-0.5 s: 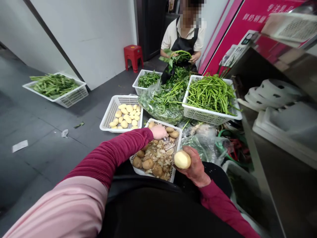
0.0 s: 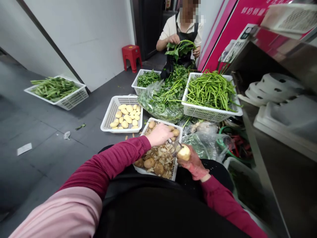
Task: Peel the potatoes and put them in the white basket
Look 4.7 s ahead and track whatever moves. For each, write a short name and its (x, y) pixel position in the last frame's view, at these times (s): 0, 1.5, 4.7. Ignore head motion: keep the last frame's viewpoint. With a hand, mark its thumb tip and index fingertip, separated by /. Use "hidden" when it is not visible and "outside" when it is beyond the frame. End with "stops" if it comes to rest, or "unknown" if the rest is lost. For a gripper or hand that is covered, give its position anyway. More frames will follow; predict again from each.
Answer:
metal vegetable peeler: (175, 147) (172, 147) (180, 141)
large round potato: (184, 153) (185, 131) (186, 129)
left hand: (167, 136)/(166, 137) (173, 148)/(173, 144) (178, 144)/(178, 139)
right hand: (178, 163)/(181, 148) (189, 125)/(183, 125) (192, 122)/(187, 124)

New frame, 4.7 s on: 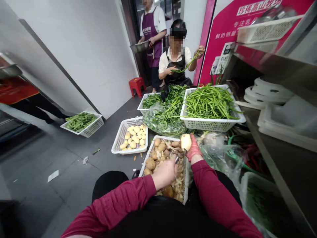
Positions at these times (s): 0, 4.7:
metal vegetable peeler: (178, 155) (171, 152)

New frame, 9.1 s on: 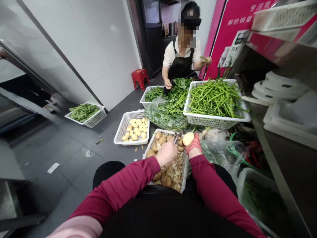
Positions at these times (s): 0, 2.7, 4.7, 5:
metal vegetable peeler: (177, 138) (146, 135) (172, 157) (168, 143)
left hand: (177, 149)/(178, 145) (148, 135)/(148, 139) (165, 150)/(165, 151) (167, 142)/(165, 144)

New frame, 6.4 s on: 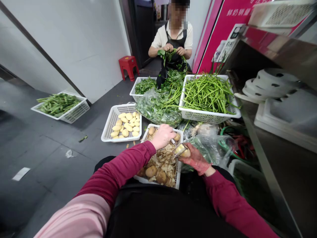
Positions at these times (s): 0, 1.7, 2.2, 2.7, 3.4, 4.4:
metal vegetable peeler: (177, 149) (172, 143) (181, 162) (184, 156) (180, 128) (186, 135)
oblong potato: (183, 151) (186, 148) (187, 144) (189, 138) (186, 138) (190, 135)
left hand: (171, 136)/(169, 137) (169, 149)/(169, 142) (177, 168)/(179, 157) (182, 161)/(183, 151) (180, 138)/(181, 133) (185, 147)/(186, 139)
right hand: (179, 160)/(180, 148) (194, 137)/(182, 140) (192, 132)/(182, 136) (197, 129)/(187, 133) (192, 127)/(186, 131) (202, 130)/(193, 131)

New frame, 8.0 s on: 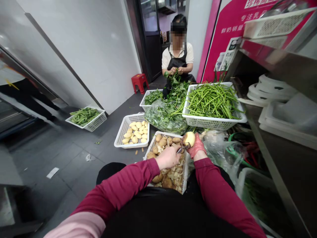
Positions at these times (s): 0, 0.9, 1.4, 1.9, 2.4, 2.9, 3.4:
metal vegetable peeler: (182, 148) (184, 143) (187, 154) (184, 142) (183, 141) (185, 138) (183, 145)
left hand: (181, 156)/(184, 151) (182, 152)/(184, 145) (185, 162)/(186, 153) (181, 148)/(183, 144) (181, 151)/(182, 144) (183, 145)/(184, 140) (182, 157)/(182, 147)

